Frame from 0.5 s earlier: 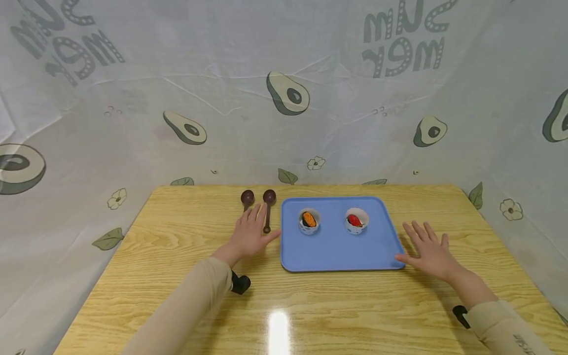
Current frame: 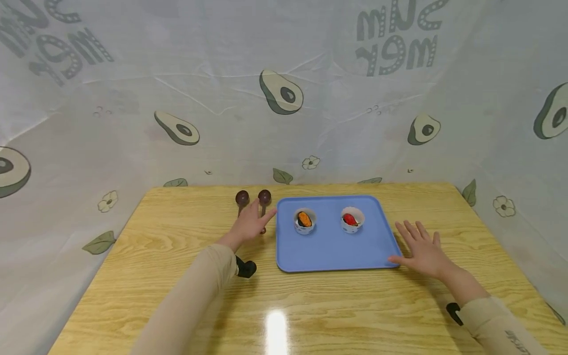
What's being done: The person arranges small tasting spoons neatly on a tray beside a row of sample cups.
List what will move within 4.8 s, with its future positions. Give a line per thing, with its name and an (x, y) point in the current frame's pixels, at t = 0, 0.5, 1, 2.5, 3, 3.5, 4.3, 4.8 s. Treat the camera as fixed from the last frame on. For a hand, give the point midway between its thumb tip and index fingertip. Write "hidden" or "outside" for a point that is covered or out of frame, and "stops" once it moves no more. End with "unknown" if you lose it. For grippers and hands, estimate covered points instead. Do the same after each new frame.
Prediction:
dark brown plastic spoon: (264, 209) (264, 209) (265, 209) (259, 208) (261, 208) (271, 208) (291, 207) (302, 209)
left hand: (260, 203) (256, 201) (259, 208) (253, 208) (255, 208) (264, 207) (285, 208) (297, 212)

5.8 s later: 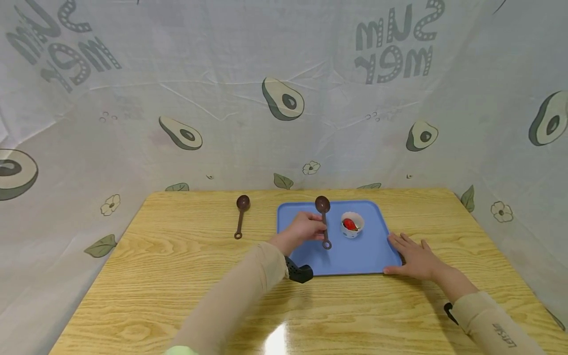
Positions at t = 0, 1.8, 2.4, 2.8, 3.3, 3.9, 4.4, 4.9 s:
dark brown plastic spoon: (324, 220) (334, 239) (332, 241) stops
left hand: (320, 224) (328, 244) (326, 245) (325, 247) (323, 247) (323, 238) (272, 201) (235, 200)

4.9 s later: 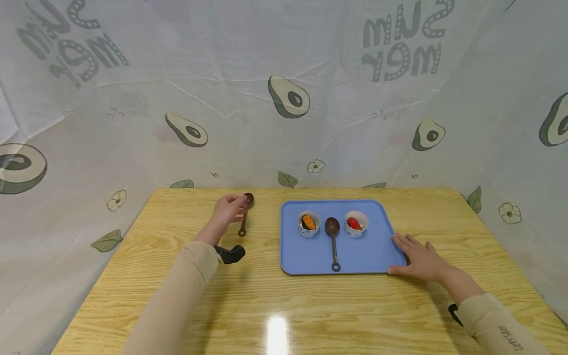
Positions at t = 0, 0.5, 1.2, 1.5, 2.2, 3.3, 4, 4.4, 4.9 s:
dark brown plastic spoon: (245, 213) (245, 213) (248, 211) (247, 212) (250, 213) (261, 206) (275, 205) (280, 204) (288, 205)
left hand: (239, 198) (233, 205) (239, 213) (239, 214) (243, 214) (255, 209) (267, 208) (273, 207) (281, 207)

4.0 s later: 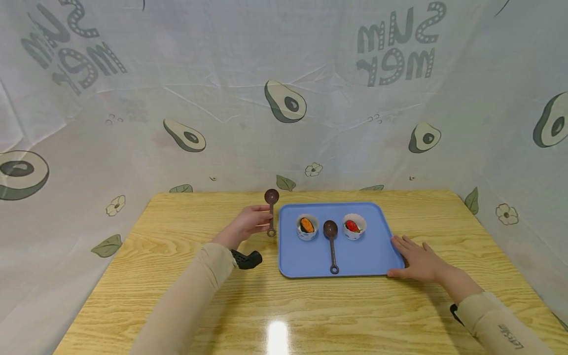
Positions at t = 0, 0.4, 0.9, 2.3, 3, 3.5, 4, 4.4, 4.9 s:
dark brown plastic spoon: (272, 210) (277, 209) (284, 210) (314, 215) (333, 218) (346, 222) (363, 228) (375, 237) (378, 237)
left hand: (265, 212) (271, 211) (279, 211) (309, 218) (328, 220) (341, 225) (359, 231) (370, 239) (372, 241)

